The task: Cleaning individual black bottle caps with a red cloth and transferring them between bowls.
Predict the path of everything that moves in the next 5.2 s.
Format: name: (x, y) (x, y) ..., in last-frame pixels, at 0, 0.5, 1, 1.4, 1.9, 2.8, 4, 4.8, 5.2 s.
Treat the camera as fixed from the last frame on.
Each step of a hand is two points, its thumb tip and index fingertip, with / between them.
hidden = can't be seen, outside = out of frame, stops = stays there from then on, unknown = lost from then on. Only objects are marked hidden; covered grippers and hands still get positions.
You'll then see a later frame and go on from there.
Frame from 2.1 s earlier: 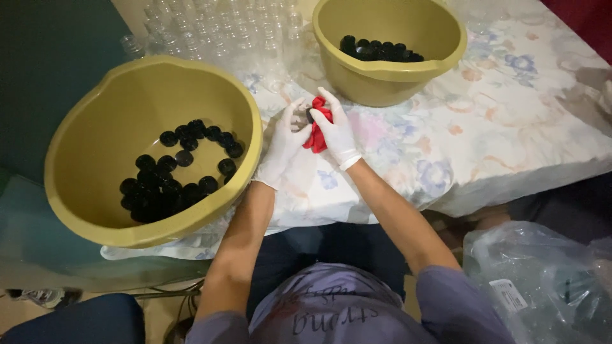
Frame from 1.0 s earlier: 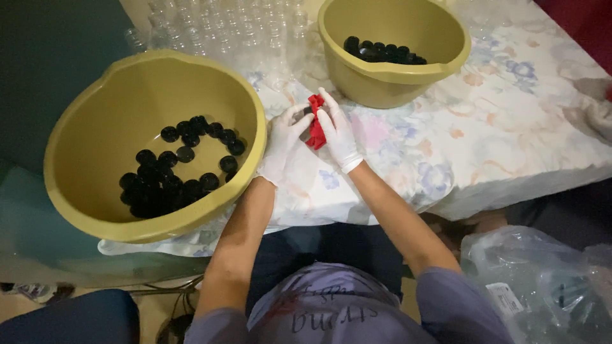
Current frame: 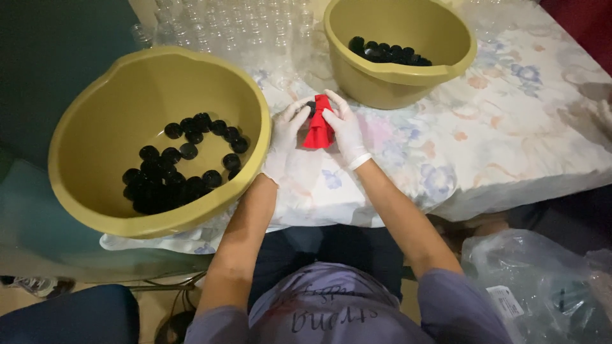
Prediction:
right hand: (323, 111)/(326, 89) (323, 110)/(326, 91) (319, 108)/(328, 89) (307, 118)/(316, 94) (314, 114)/(319, 92) (321, 109)/(328, 88) (313, 115)/(318, 93) (318, 113)/(319, 93) (319, 109)/(318, 95)

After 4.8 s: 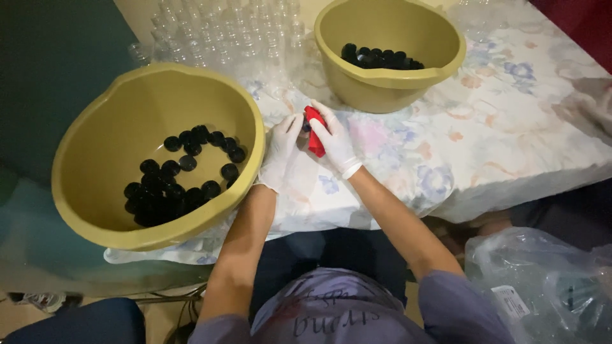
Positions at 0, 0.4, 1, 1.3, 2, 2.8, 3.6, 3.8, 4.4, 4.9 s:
left hand: (306, 118)/(307, 114) (309, 123)/(301, 109) (313, 125)/(306, 112) (313, 124)/(305, 109) (310, 126)/(304, 109) (307, 121)/(307, 120) (311, 119)/(312, 119) (310, 119)/(312, 119) (311, 114)/(310, 113) (316, 128)/(307, 105)
right hand: (312, 120)/(312, 101) (313, 117)/(311, 103) (314, 117)/(311, 102) (316, 114)/(312, 102) (311, 130)/(305, 109) (308, 132)/(301, 116) (309, 128)/(306, 119) (312, 125)/(309, 119) (310, 127)/(306, 123) (313, 125)/(308, 118)

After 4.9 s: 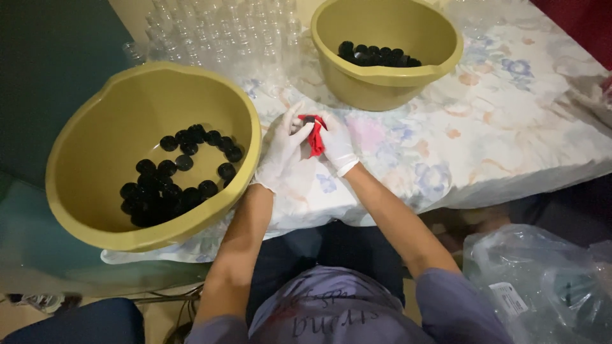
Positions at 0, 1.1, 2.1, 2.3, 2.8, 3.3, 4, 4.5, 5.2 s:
black bottle cap: (309, 122) (309, 120) (299, 113) (300, 116) (309, 124) stops
left hand: (315, 126)/(305, 103) (313, 127)/(300, 97) (301, 116)/(295, 102) (308, 120)/(306, 108) (311, 121)/(310, 107) (314, 124)/(309, 104) (310, 123)/(305, 104) (313, 128)/(305, 100) (307, 122)/(301, 102)
right hand: (312, 123)/(307, 117) (316, 117)/(312, 111) (317, 123)/(307, 102) (311, 122)/(310, 100) (313, 124)/(308, 116) stops

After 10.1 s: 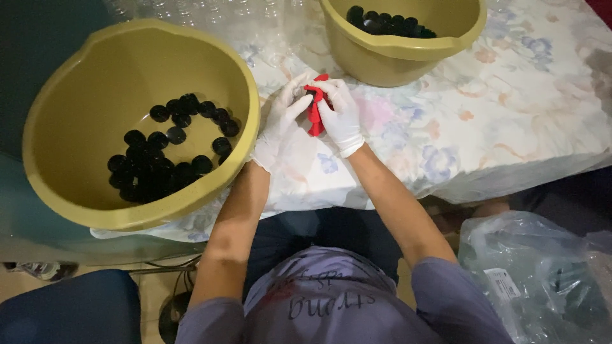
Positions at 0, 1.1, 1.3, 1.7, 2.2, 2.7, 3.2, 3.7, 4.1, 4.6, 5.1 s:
red cloth: (316, 107) (302, 116) (301, 112) (301, 106) (321, 91) (303, 99) (305, 100) (311, 95) (316, 91) (315, 92) (310, 98)
left hand: (311, 98)/(305, 71) (303, 90)/(303, 89) (301, 88)/(302, 89) (295, 87)/(302, 87) (313, 102)/(308, 91) (309, 97)/(302, 93) (312, 101)/(310, 95) (317, 108)/(313, 96) (318, 110)/(315, 94) (322, 109)/(316, 93) (317, 110)/(312, 99)
right hand: (315, 94)/(312, 86) (299, 112)/(305, 98) (298, 107)/(304, 95) (306, 97)/(309, 97) (330, 81)/(323, 81) (301, 89)/(305, 78) (296, 93)/(298, 82) (306, 86)/(308, 77) (310, 83)/(312, 75) (313, 84)/(315, 77) (307, 86)/(311, 76)

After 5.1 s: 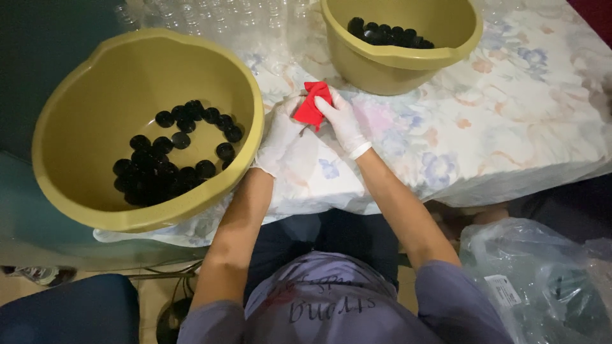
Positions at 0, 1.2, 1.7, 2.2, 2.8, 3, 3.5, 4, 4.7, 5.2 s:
red cloth: (313, 105) (313, 101) (318, 100) (319, 97) (318, 99) (314, 103) (321, 95) (315, 99) (311, 108) (307, 108)
left hand: (319, 118)/(315, 106) (324, 113)/(320, 99) (316, 112)/(317, 100) (315, 114)/(317, 103) (317, 113)/(321, 93) (320, 114)/(314, 99) (316, 104)/(316, 98) (319, 107)/(320, 96) (302, 98)/(301, 90) (305, 98)/(304, 90)
right hand: (310, 94)/(314, 84) (316, 91)/(311, 88) (321, 89)/(321, 82) (322, 89)/(320, 82) (318, 92)/(319, 84) (314, 97)/(317, 88) (322, 87)/(317, 87) (318, 91)/(320, 87) (310, 101)/(314, 94) (303, 101)/(306, 100)

